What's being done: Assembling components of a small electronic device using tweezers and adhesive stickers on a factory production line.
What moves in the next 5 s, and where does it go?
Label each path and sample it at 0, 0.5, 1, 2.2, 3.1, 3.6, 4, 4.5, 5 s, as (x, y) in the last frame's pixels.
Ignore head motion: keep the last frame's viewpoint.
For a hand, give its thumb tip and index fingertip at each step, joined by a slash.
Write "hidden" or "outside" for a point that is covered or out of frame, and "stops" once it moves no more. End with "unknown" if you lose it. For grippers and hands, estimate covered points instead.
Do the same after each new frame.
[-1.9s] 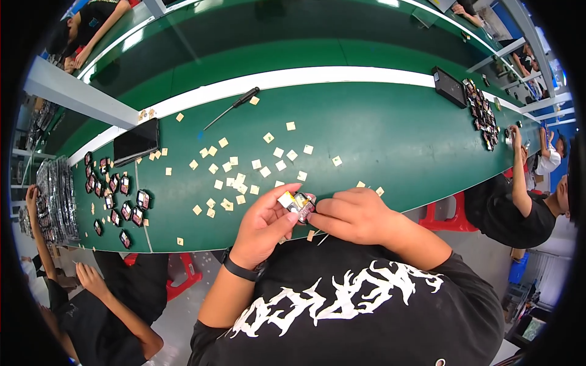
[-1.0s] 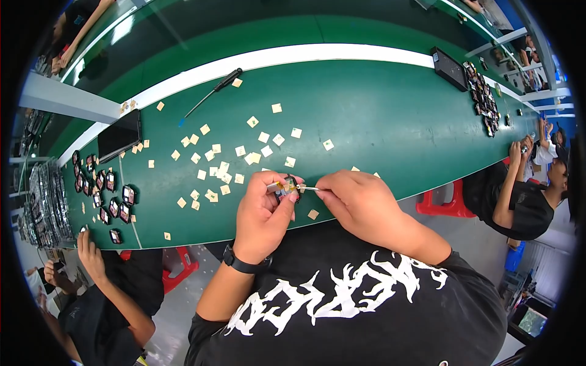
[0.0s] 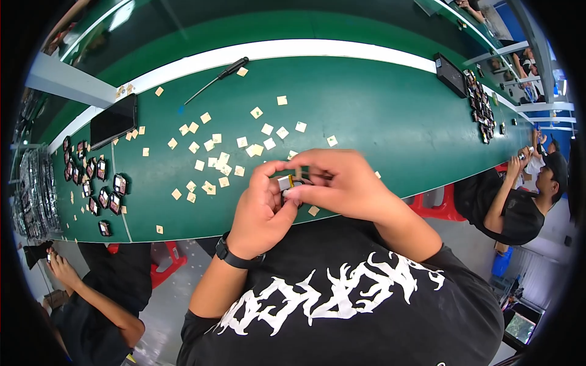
metal tweezers: (307, 180) (324, 179) (321, 185) hidden (303, 199) (298, 197) (311, 196) hidden hidden
small black device casing with battery: (291, 187) (289, 184) (278, 185) (280, 184) (274, 181) (276, 182) (282, 183) (232, 200) (90, 222)
left hand: (296, 198)/(285, 169) (293, 190)/(295, 169) (284, 195)/(297, 172) (289, 195)/(296, 169) (281, 183)/(284, 162) (273, 195)/(281, 163) (273, 198)/(280, 163) (250, 192)/(243, 169) (90, 224)/(86, 220)
right hand: (298, 192)/(304, 181) (309, 187)/(315, 182) (307, 192)/(315, 189) (293, 181)/(307, 172) (304, 197)/(287, 176) (300, 200)/(285, 175) (304, 203)/(289, 177) (472, 130)/(482, 126) (478, 127)/(480, 120)

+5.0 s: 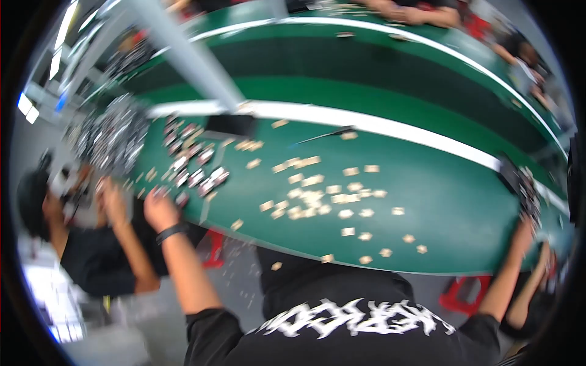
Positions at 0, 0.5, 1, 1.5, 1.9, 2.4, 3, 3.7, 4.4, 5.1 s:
metal tweezers: hidden hidden (424, 258) (376, 237) (374, 230) (365, 226) (370, 235) (377, 231) (374, 225) (370, 254)
small black device casing with battery: (159, 193) (163, 194) (168, 195) (175, 196) stops
small black device casing with battery: hidden (515, 213) (422, 221) (356, 224) stops
left hand: (159, 195)/(156, 190) (157, 182)/(151, 184) (367, 224)/(371, 206) (352, 228)/(360, 204) (351, 230)/(359, 204) (349, 230)/(362, 206) (351, 228)/(361, 205) (349, 229)/(360, 205) (347, 235)/(363, 208) (346, 230)/(361, 202)
right hand: (523, 219)/(525, 212) (513, 220)/(515, 217) (437, 242)/(436, 232) (378, 245)/(387, 241) (378, 237)/(385, 233) (373, 235)/(375, 232) (363, 241)/(364, 227) (361, 227)/(357, 226) (356, 225)/(369, 226) (367, 243)/(365, 235)

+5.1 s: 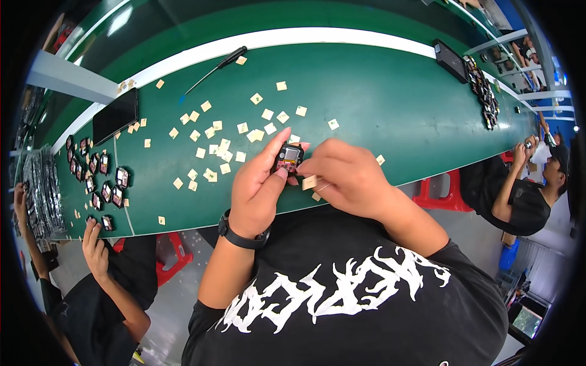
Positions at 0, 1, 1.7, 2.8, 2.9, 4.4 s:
metal tweezers: (320, 188) hidden hidden (428, 166) (423, 171) (368, 142)
small black device casing with battery: (289, 158) (172, 212) hidden hidden hidden (144, 185)
small black device casing with battery: hidden hidden hidden (428, 129) (422, 134) (356, 140)
left hand: (280, 168)/(285, 128) (264, 170)/(269, 141) (89, 211)/(87, 216) (382, 149)/(371, 135) (394, 146)/(378, 132) (358, 145)/(354, 123)
right hand: (312, 175)/(305, 166) (312, 185)/(297, 180) (450, 124)/(453, 123) (437, 150)/(439, 142) (428, 159)/(431, 150) (378, 150)/(379, 145)

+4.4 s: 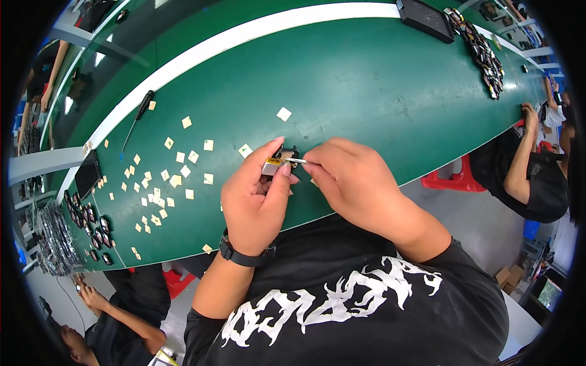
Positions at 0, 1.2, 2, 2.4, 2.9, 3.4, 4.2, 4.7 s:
metal tweezers: (299, 161) hidden (336, 170) (322, 163) (315, 140) (316, 146) hidden hidden
small black device casing with battery: (284, 160) (290, 170) (290, 168) (287, 164) (288, 170) (290, 161) (253, 174) (209, 193)
left hand: (286, 167)/(280, 139) (287, 176)/(290, 156) (293, 177)/(294, 148) (288, 177)/(288, 148) (288, 182)/(294, 151) (295, 173)/(297, 146) (245, 188)/(244, 149) (209, 186)/(213, 185)
right hand: (315, 168)/(315, 162) (315, 178)/(319, 168) (310, 171)/(309, 163) (302, 168)/(300, 161) (299, 165)/(311, 152) (306, 160)/(305, 155) (484, 86)/(487, 85) (487, 85)/(489, 83)

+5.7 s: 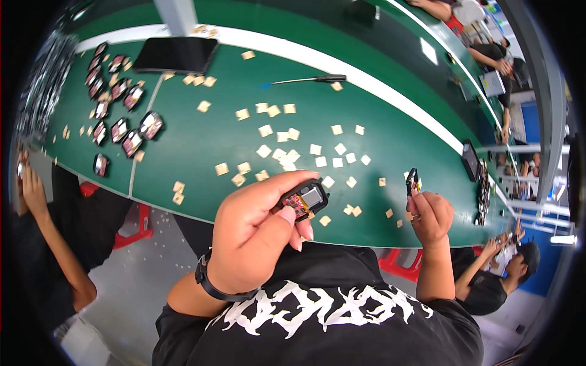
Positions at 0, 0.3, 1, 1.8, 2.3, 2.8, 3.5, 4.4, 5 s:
metal tweezers: (415, 218) (390, 210) (372, 223) (342, 241) (331, 252) (326, 255) (326, 263) (370, 212) (374, 181)
small black device casing with battery: (305, 199) (248, 223) (279, 211) (322, 229) (328, 236) (325, 239) (325, 245) (295, 229) (287, 217)
small black device casing with battery: (412, 181) (382, 174) (358, 182) (358, 182) (358, 182) (358, 182) (358, 182) (358, 182) (362, 178)
left hand: (284, 212)/(310, 177) (246, 231)/(267, 191) (267, 219)/(285, 189) (301, 229)/(317, 205) (306, 235)/(323, 214) (303, 238)/(323, 218) (306, 244)/(325, 225) (279, 243)/(292, 208) (278, 233)/(291, 196)
right hand: (412, 196)/(417, 192) (389, 188)/(389, 185) (358, 230)/(372, 223) (367, 241)/(367, 232) (356, 253)/(354, 243) (352, 255)/(350, 247) (352, 259)/(350, 255) (362, 216)/(366, 199) (361, 192)/(372, 163)

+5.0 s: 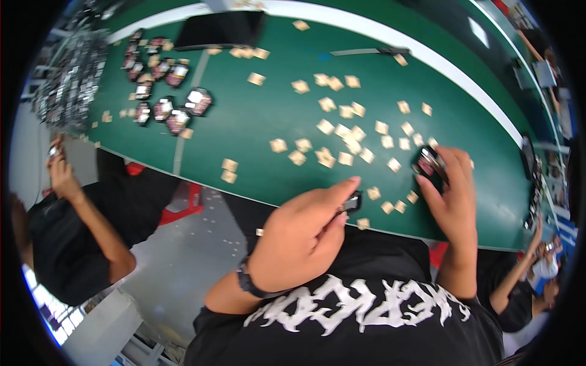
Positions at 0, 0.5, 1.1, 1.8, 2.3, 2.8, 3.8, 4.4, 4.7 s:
metal tweezers: (440, 169) hidden hidden (417, 193) (412, 187) (429, 193) (424, 204) (429, 207) (422, 207)
small black device casing with battery: (351, 203) (153, 141) (126, 112) (129, 110) (129, 110) (129, 110) hidden hidden hidden
small black device casing with battery: (428, 165) (433, 164) (400, 175) (373, 177) (399, 183) (409, 187) (412, 191) stops
left hand: (336, 219)/(355, 179) (159, 141)/(153, 132) (124, 116)/(117, 115) (372, 189)/(379, 155) (391, 188)/(403, 161) (407, 196)/(413, 172) stops
right hand: (425, 180)/(438, 149) (425, 175)/(439, 151) (390, 194)/(411, 160) (409, 206)/(424, 184) (421, 201)/(428, 192) (429, 204)/(435, 193) (421, 207)/(424, 202) (425, 203)/(431, 188) (419, 207)/(423, 194)

